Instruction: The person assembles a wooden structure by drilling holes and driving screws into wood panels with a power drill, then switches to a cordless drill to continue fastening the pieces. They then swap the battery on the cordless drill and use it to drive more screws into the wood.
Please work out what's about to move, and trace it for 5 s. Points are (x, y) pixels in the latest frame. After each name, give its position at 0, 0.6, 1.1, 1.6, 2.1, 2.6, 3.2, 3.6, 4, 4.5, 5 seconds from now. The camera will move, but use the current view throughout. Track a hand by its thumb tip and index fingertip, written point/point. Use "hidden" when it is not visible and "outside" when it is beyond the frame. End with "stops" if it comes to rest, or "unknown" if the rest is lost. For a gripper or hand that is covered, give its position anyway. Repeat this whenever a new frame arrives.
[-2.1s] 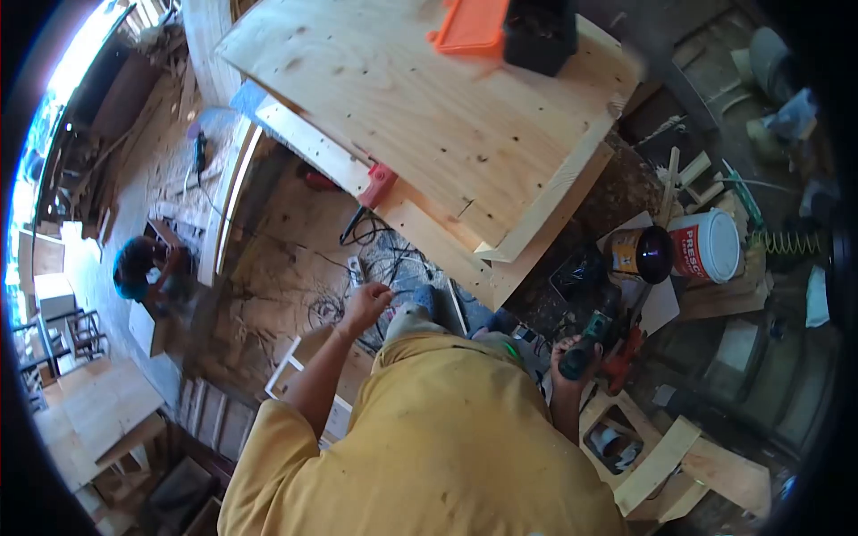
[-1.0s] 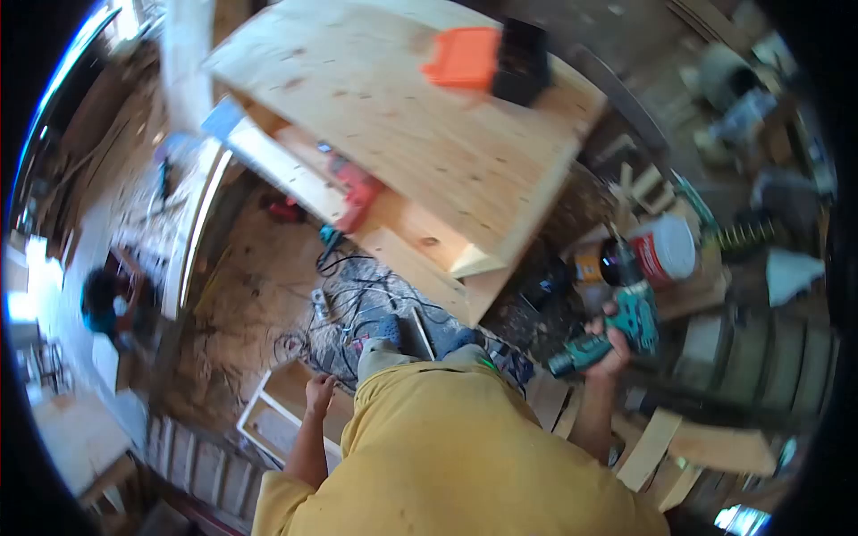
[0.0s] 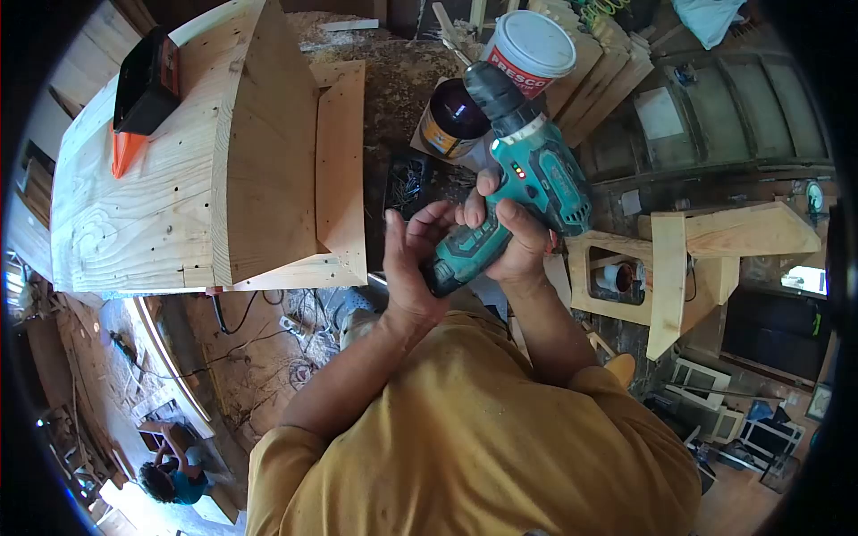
teal cordless drill: (523, 174) (547, 207) (554, 229) (556, 231) (554, 224) (543, 222) (523, 234) (424, 262) (408, 255) (401, 249) (392, 243)
left hand: (387, 213)/(448, 209) (111, 116)/(111, 99) (148, 65)/(145, 54) (142, 71)/(140, 67) (136, 66)/(136, 63) (114, 55)/(121, 49) (64, 142)/(69, 126) (251, 355)/(249, 358) (358, 282)/(364, 290) (364, 270)/(366, 268) (362, 270)/(366, 267)
right hand: (512, 208)/(496, 171) (544, 250)/(532, 199) (543, 262)/(539, 216) (543, 257)/(541, 213) (540, 254)/(535, 216) (533, 251)/(530, 204) (515, 269)/(508, 227) (424, 292)/(410, 271) (413, 281)/(398, 266) (409, 273)/(393, 260) (410, 270)/(398, 261)

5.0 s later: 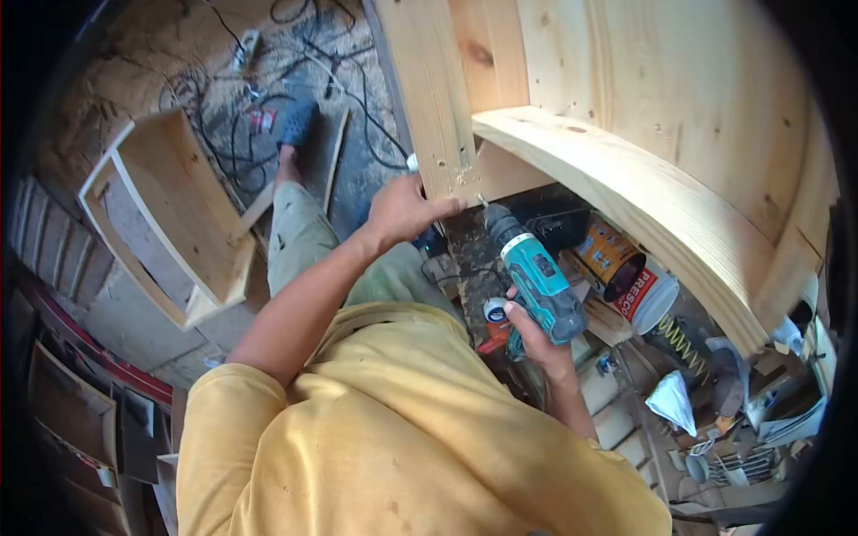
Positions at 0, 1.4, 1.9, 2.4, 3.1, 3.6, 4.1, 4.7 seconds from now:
teal cordless drill: (536, 279) (552, 277) (557, 262) (544, 267) hidden hidden (553, 258) (586, 235)
right hand: (507, 309)/(512, 288) (534, 300)/(536, 281) (535, 295)/(535, 270) (524, 289)/(532, 253) unknown

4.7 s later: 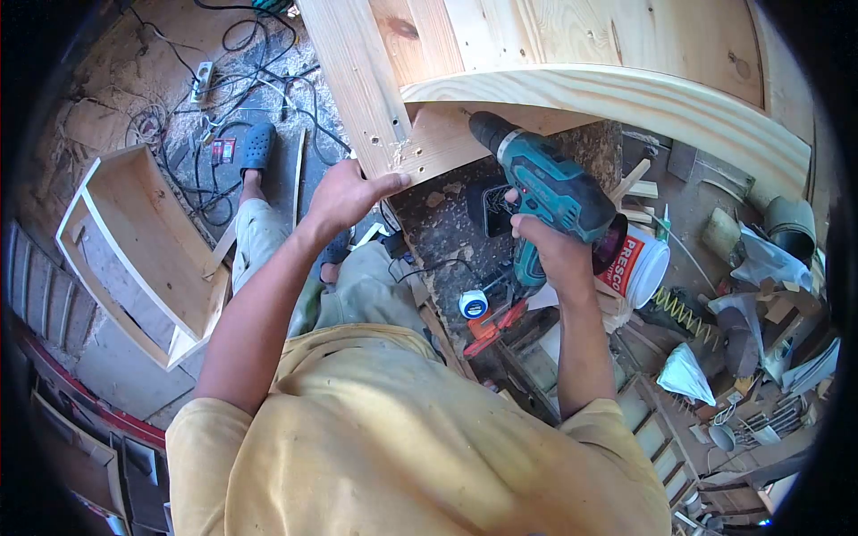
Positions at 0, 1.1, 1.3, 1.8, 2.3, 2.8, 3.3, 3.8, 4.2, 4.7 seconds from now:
teal cordless drill: (547, 185) (570, 173) (565, 173) (556, 164) (613, 233) (609, 213) (603, 199) (605, 184) (605, 176) (596, 180)
left hand: (401, 181)/(387, 176) (400, 183)/(390, 174) (397, 175)/(389, 170) (398, 180)/(390, 173) (399, 197)/(363, 187) (510, 168)/(525, 140) (507, 158)/(523, 136) stops
right hand: (519, 220)/(522, 184) (546, 191)/(545, 177) (546, 181)/(547, 159) (537, 184)/(541, 153) (582, 247)/(585, 219) (584, 222)/(589, 205) (585, 215)/(586, 197) (604, 210)/(608, 178) (610, 203)/(607, 171) (586, 200)/(591, 172)

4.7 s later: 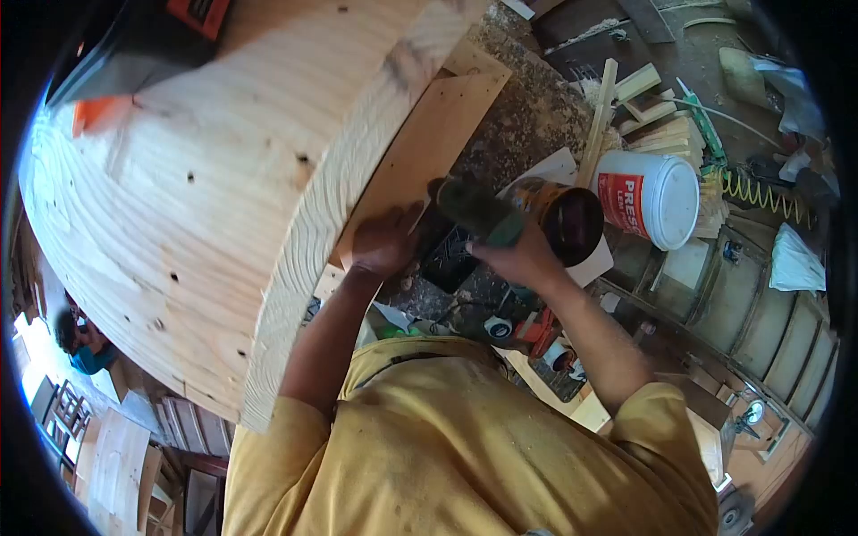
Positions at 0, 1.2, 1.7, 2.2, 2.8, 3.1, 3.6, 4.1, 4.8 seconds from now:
teal cordless drill: (479, 213) (460, 191) (432, 190) (429, 189) (460, 187) (448, 178) (450, 207) (484, 192) (545, 127)
left hand: (418, 233)/(421, 205) (420, 229)/(419, 202) (415, 228)/(411, 222) (416, 230)/(408, 231) (419, 228)/(414, 205) (420, 230)/(421, 204) (417, 232)/(415, 211) (417, 231)/(418, 199) (433, 207)/(424, 172)
right hand: (471, 248)/(473, 206) (445, 220)/(442, 189) (445, 213)/(442, 182) (451, 207)/(446, 178) (446, 215)/(446, 183) (423, 213)/(429, 204) (429, 224)/(429, 191) (449, 208)/(463, 191) (517, 147)/(516, 134)

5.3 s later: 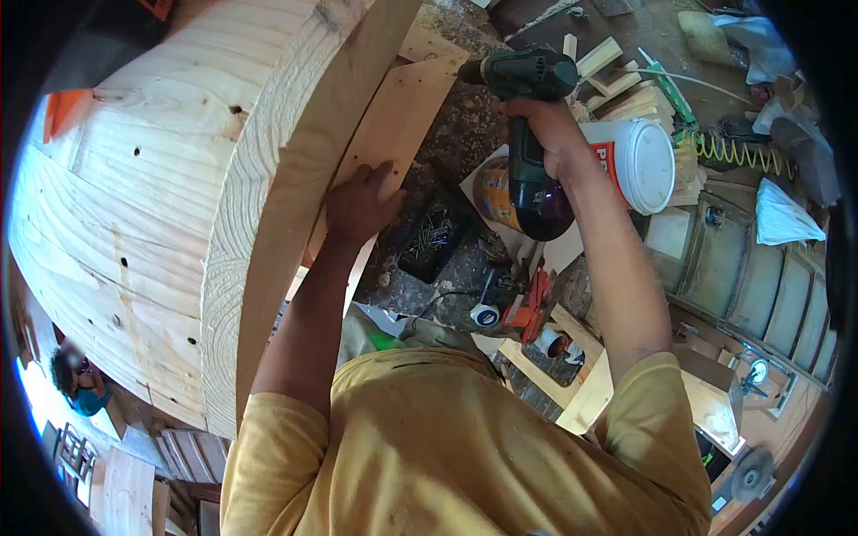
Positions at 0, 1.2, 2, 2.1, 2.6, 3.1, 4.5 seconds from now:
teal cordless drill: (528, 83) (508, 58) (501, 66) (504, 66) (523, 51) (475, 64) (448, 71)
right hand: (504, 106)/(500, 96) (508, 91)/(503, 69) (511, 90)/(502, 63) (506, 93)/(496, 62) (514, 89)/(505, 76) (469, 98)/(461, 83) (466, 85)/(456, 60)

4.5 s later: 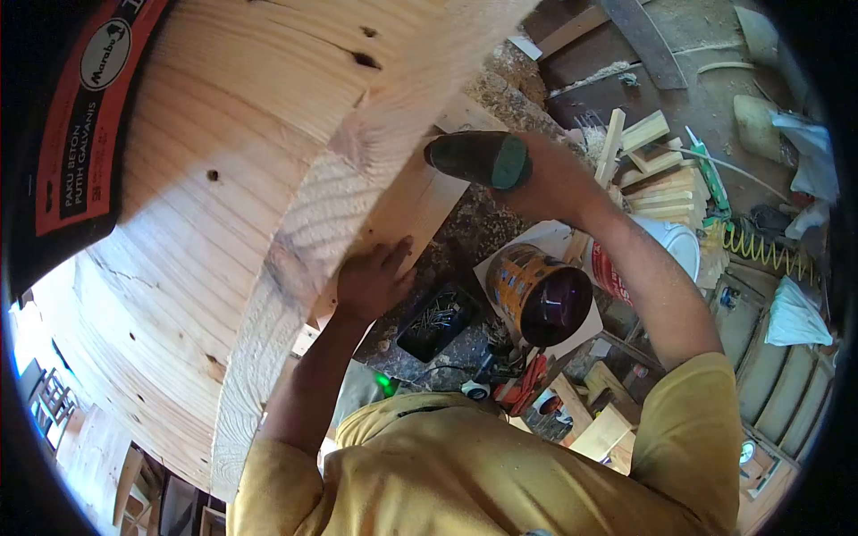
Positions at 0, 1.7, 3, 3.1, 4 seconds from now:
teal cordless drill: (480, 159) (107, 374) stops
small black drill battery: (488, 363) (488, 363) (488, 363) (485, 363) (457, 363)

